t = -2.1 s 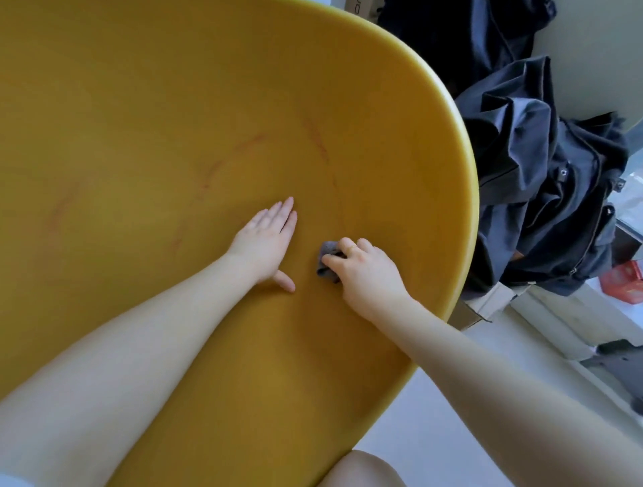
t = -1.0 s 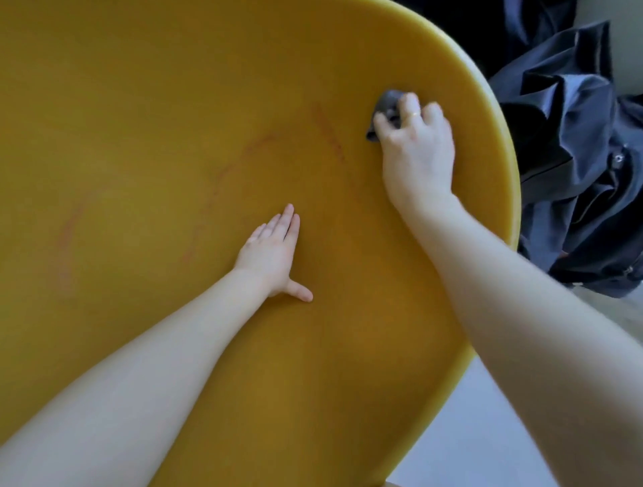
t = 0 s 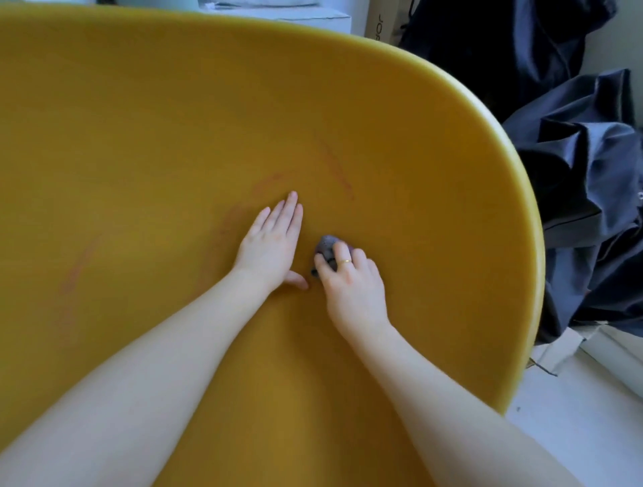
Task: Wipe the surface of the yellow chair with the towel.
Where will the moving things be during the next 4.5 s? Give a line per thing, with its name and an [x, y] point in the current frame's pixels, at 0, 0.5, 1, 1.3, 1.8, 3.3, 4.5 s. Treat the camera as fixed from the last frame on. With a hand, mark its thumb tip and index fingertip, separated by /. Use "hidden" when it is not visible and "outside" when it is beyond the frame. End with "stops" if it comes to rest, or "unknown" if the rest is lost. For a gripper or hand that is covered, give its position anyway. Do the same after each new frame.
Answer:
small gray towel: [327, 254] [381, 148] [357, 166] [363, 146] [365, 138] [345, 72] [274, 208]
left hand: [310, 281]/[298, 194] [312, 284]/[301, 195] [313, 284]/[300, 196] [312, 283]/[301, 196] [313, 282]/[299, 196] [273, 219]/[252, 116] [255, 220]/[216, 122]
right hand: [335, 271]/[326, 257] [389, 165]/[382, 145] [375, 171]/[369, 169] [377, 160]/[372, 156] [382, 143]/[378, 145] [371, 76]/[355, 66] [290, 218]/[278, 208]

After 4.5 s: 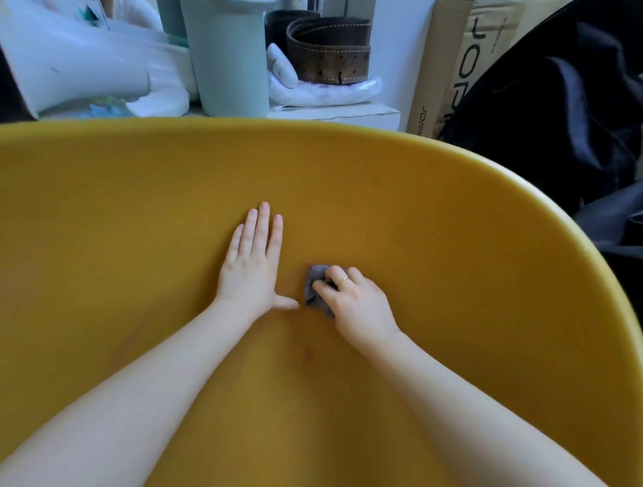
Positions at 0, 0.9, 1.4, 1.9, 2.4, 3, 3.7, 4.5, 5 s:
small gray towel: [320, 288] [326, 180] [311, 332] [342, 303] [313, 378] [292, 381] [286, 333] [289, 225] [254, 351]
left hand: [301, 299]/[274, 207] [290, 307]/[274, 210] [291, 306]/[274, 211] [277, 411]/[275, 330] outside/[234, 383] outside/[243, 375] [244, 445]/[250, 353] [229, 413]/[219, 302] [233, 411]/[217, 302]
right hand: [337, 299]/[324, 288] [339, 183]/[328, 175] [326, 345]/[314, 332] [361, 325]/[348, 308] [323, 385]/[321, 378] [303, 387]/[297, 378] [293, 340]/[294, 334] [302, 233]/[295, 225] [265, 347]/[255, 347]

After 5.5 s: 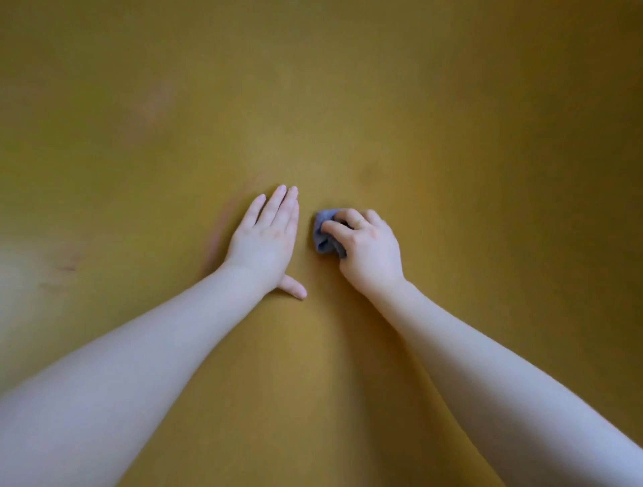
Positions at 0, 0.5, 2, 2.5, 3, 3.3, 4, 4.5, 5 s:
small gray towel: [329, 231] [322, 204] [292, 236] [194, 312] [186, 316] [196, 247] [206, 215] [200, 307] [201, 259]
left hand: [311, 290]/[293, 189] [301, 327]/[292, 232] [179, 370]/[135, 270] [179, 370]/[136, 270] [175, 358]/[153, 259] [179, 349]/[161, 235] stops
right hand: [341, 238]/[326, 230] [339, 208]/[325, 205] [314, 248]/[296, 225] [210, 320]/[207, 306] [172, 337]/[187, 319] [199, 264]/[198, 254] [211, 232]/[208, 221] [215, 319]/[199, 305] [211, 280]/[198, 269]

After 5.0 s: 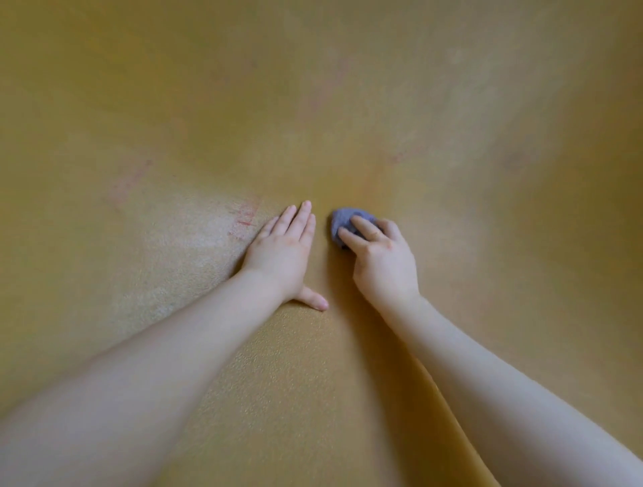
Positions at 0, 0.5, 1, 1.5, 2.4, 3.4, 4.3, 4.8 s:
small gray towel: [351, 228] [374, 168] [344, 210] [399, 160] [382, 205] [514, 97] [454, 183] [517, 96]
left hand: [332, 305]/[313, 206] [334, 261]/[332, 150] [336, 258]/[330, 151] [337, 259]/[331, 152] [345, 250]/[339, 145] [359, 232]/[371, 125] [390, 230]/[416, 123] [389, 229]/[416, 127]
right hand: [363, 246]/[342, 237] [387, 181]/[366, 157] [353, 225]/[341, 211] [381, 163]/[385, 156] [380, 214]/[375, 210] [510, 120]/[509, 96] [460, 195]/[439, 184] [500, 126]/[504, 101]

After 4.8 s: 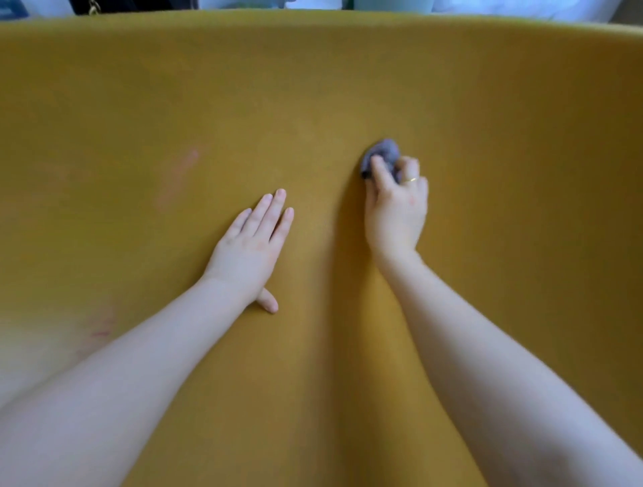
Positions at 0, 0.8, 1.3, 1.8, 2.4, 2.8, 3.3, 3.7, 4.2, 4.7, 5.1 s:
small gray towel: [381, 162] [310, 199] [309, 118] [359, 74] [320, 63] [286, 190] [246, 56] [217, 139] [212, 217] [178, 162] [126, 109]
left hand: [278, 305]/[287, 199] [273, 287]/[281, 193] [223, 226]/[208, 103] [227, 224]/[215, 106] [231, 221]/[216, 106] [228, 223]/[215, 107] [124, 240]/[51, 106] [132, 237]/[43, 103] [137, 240]/[64, 109] [131, 251]/[72, 118] [133, 255]/[74, 122]
right hand: [373, 188]/[370, 167] [316, 224]/[303, 193] [307, 146]/[303, 109] [363, 108]/[355, 66] [331, 83]/[314, 52] [301, 204]/[283, 184] [259, 92]/[240, 54] [230, 150]/[215, 132] [227, 224]/[206, 205] [193, 165]/[175, 151] [140, 113]/[127, 104]

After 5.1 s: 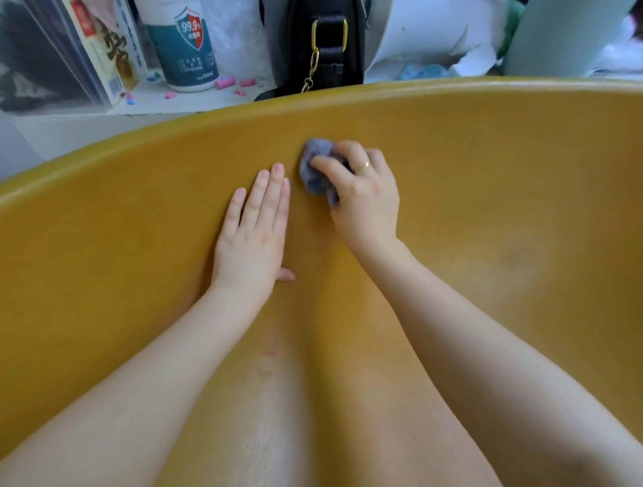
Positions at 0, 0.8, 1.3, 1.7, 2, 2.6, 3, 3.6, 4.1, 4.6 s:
small gray towel: [320, 169] [332, 167] [333, 293] [317, 303] [329, 347] [340, 394] [480, 282] [374, 423] [273, 404] [297, 309]
left hand: [291, 285]/[273, 177] [290, 277]/[279, 175] [286, 313]/[268, 216] [284, 308]/[269, 215] [286, 308]/[268, 220] [289, 309]/[269, 225] [352, 391]/[326, 299] [325, 409]/[289, 321] [249, 461]/[149, 378] [247, 460]/[135, 386]
right hand: [335, 174]/[318, 163] [345, 180]/[327, 159] [345, 306]/[332, 293] [328, 315]/[315, 297] [345, 353]/[328, 342] [352, 415]/[328, 399] [498, 299]/[477, 270] [386, 427]/[355, 404] [282, 426]/[269, 401] [312, 330]/[298, 309]

